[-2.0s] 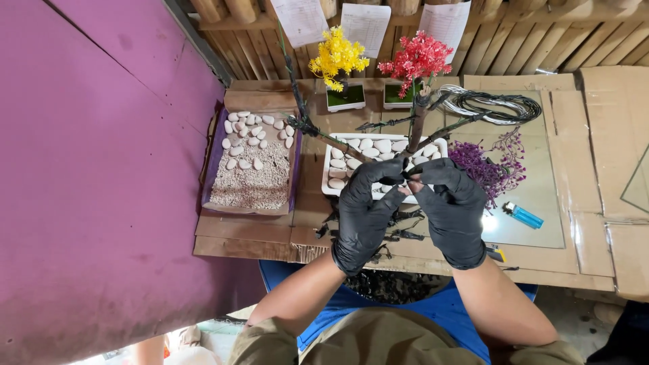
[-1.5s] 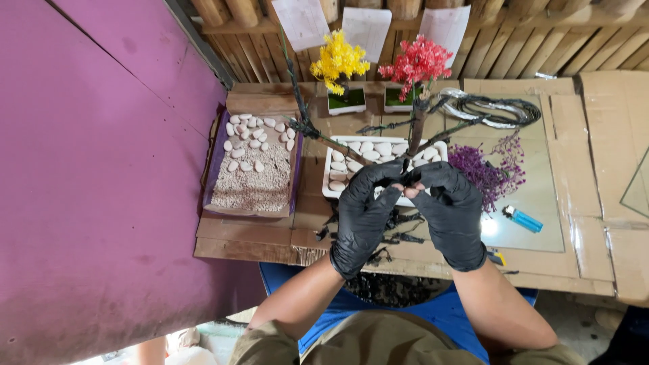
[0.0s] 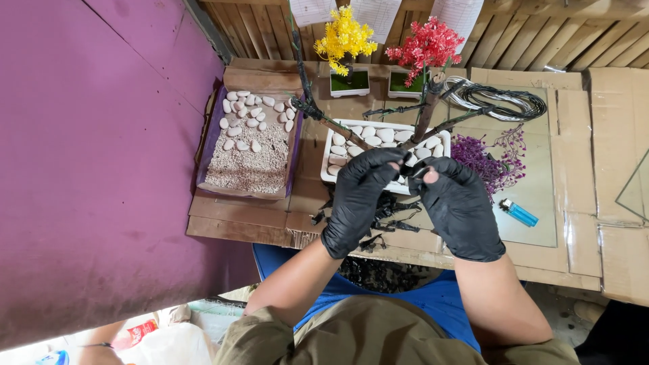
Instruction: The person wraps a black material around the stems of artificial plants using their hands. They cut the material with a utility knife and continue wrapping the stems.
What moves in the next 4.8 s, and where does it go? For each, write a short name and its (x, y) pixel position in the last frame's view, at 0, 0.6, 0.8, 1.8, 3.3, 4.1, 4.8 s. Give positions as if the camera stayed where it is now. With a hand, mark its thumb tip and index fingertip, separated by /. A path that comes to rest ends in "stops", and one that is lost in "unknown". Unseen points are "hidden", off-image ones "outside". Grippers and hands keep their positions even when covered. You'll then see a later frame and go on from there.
black plastic strip: (411, 169) (411, 163) (404, 158) (365, 167) (413, 185) (432, 181) (426, 180)
left hand: (406, 161)/(406, 156) (323, 150)/(323, 144) (295, 151)/(297, 144) (348, 142)/(358, 134) (415, 200)/(420, 171) (403, 178)/(414, 164) (404, 183)/(408, 172)
right hand: (418, 173)/(416, 172) (500, 171)/(505, 162) (525, 169)/(532, 170) (376, 195)/(378, 184) (419, 184)/(422, 168) (425, 195)/(433, 174) (413, 201)/(424, 168)

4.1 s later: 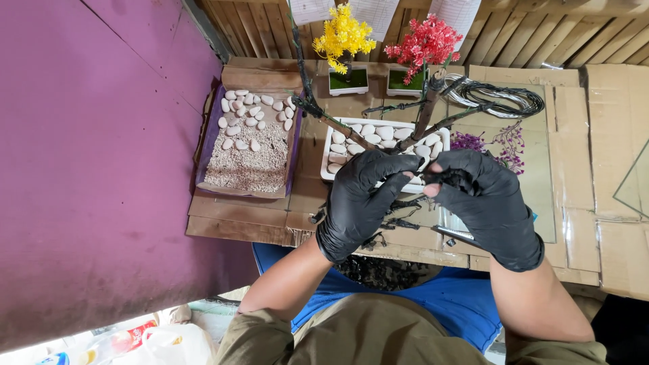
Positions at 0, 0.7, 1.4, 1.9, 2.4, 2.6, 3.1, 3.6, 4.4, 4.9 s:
black plastic strip: (434, 177) (428, 176) (414, 187) (412, 190) (410, 190) (407, 194) (412, 187) (414, 184) (381, 190) (374, 191)
left hand: (406, 174)/(416, 160) (407, 179)/(411, 168) (422, 184)/(415, 159) (414, 189)/(413, 179) (408, 184)/(404, 171) (413, 199)/(413, 178) (410, 188)/(410, 178) (409, 179)/(411, 175) (362, 175)/(363, 169) (364, 179)/(361, 173)
right hand: (427, 191)/(435, 170) (415, 198)/(426, 164) (417, 200)/(424, 179) (417, 198)/(418, 181) (414, 205)/(416, 193) (418, 203)/(417, 195) (416, 196)/(414, 188) (418, 192)/(416, 189) (403, 198)/(409, 195) (415, 206)/(416, 192)

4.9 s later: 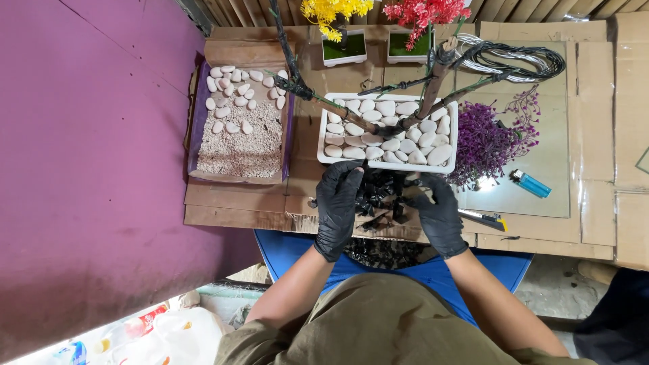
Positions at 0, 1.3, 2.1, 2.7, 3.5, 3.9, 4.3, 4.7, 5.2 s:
black plastic strip: (373, 178) (397, 157) (398, 168) (413, 156) (407, 160) (402, 151) (402, 142) (408, 127) (407, 126)
left hand: (362, 167)/(358, 159) (401, 162)/(417, 159) (390, 151)/(389, 139) (385, 143)/(380, 133) (402, 142)/(400, 135) (398, 143)/(398, 136) (393, 137)/(394, 129) (397, 129)/(397, 113) (402, 121)/(400, 109)
right hand: (419, 189)/(420, 174) (376, 179)/(385, 157) (395, 184)/(397, 177) (445, 167)/(441, 165) (471, 147)/(462, 131) (399, 161)/(402, 148) (402, 147)/(409, 143) (408, 129)/(413, 131) (402, 134)/(408, 133)

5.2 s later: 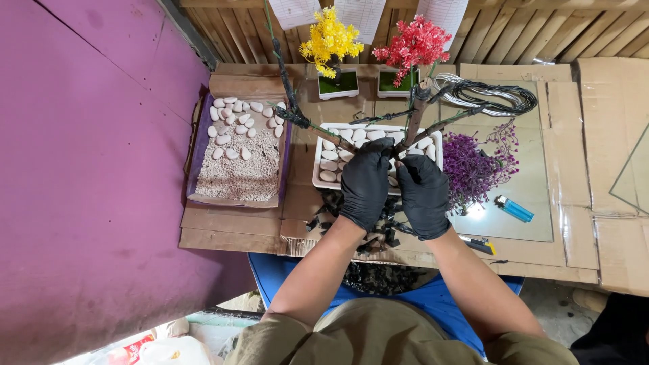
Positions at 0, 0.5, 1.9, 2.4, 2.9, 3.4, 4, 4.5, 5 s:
black plastic strip: (396, 154) (396, 155) (395, 134) (390, 136) (385, 135) (377, 138) (367, 139) (384, 147) (372, 144)
left hand: (391, 149)/(389, 138) (398, 151)/(391, 150) (389, 145)/(381, 130) (394, 148)/(385, 137) (396, 152)/(384, 141) (397, 146)/(387, 147) (387, 149)/(391, 152) (388, 158)/(386, 155) (383, 152)/(377, 139)
right hand: (391, 161)/(397, 161) (392, 164)/(400, 163) (381, 135)/(386, 128) (414, 168)/(415, 160) (371, 138)/(370, 129) (371, 140)/(367, 130) (352, 127)/(345, 130) (391, 175)/(390, 158) (373, 141)/(375, 137)

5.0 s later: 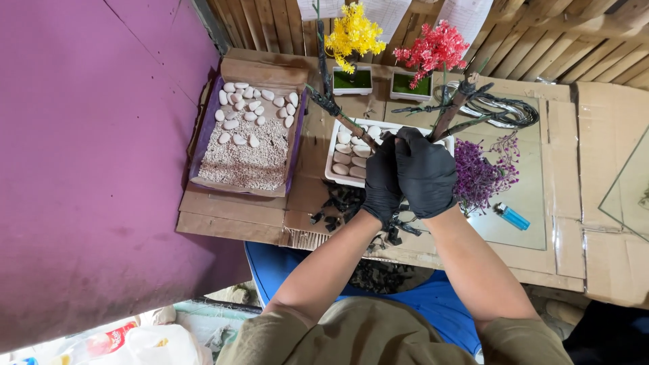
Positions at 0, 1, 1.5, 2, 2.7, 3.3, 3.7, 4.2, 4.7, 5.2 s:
black plastic strip: (396, 140) (414, 166) (425, 164) (441, 168) (418, 159) (431, 155) (434, 158) (435, 155) (426, 142) (414, 143)
left hand: (405, 149)/(399, 136) (405, 146)/(412, 139) (411, 145)/(414, 137) (421, 148)/(420, 139) (419, 150)/(415, 139) (420, 148)/(419, 140) (419, 148)/(418, 139) (412, 145)/(417, 137) stops
right hand: (399, 137)/(400, 133) (424, 177)/(420, 169) (430, 186)/(433, 177) (461, 185)/(465, 179) (405, 165)/(422, 150) (439, 163)/(437, 153) (446, 163)/(450, 163) (447, 155)/(450, 155) (439, 138)/(441, 140) (457, 137)/(465, 129)

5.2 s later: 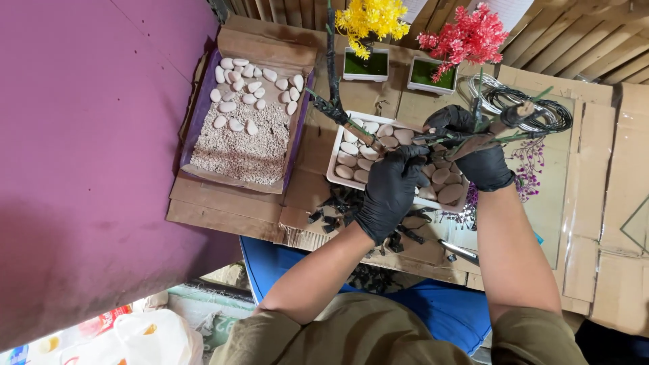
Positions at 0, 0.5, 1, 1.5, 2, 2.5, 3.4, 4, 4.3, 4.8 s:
black plastic strip: (426, 144) (419, 142) (407, 147) (415, 152) (430, 172) (432, 199) (429, 178) (444, 176) (447, 172) (440, 161)
left hand: (421, 159)/(425, 149) (412, 158)/(414, 134) (424, 163)/(421, 145) (428, 170)/(426, 151) (425, 175)/(428, 174) (426, 190)/(428, 182) (438, 219)/(442, 209) (420, 174)/(424, 163) (422, 162)/(428, 148) (428, 157)/(430, 153)
right hand: (473, 136)/(484, 127) (426, 132)/(421, 119) (413, 148)/(402, 143) (415, 113)/(411, 102) (459, 185)/(460, 175) (438, 204)/(435, 196) (431, 181)/(433, 185) (450, 181)/(457, 183) (448, 177)/(465, 177) (440, 160)/(450, 158)

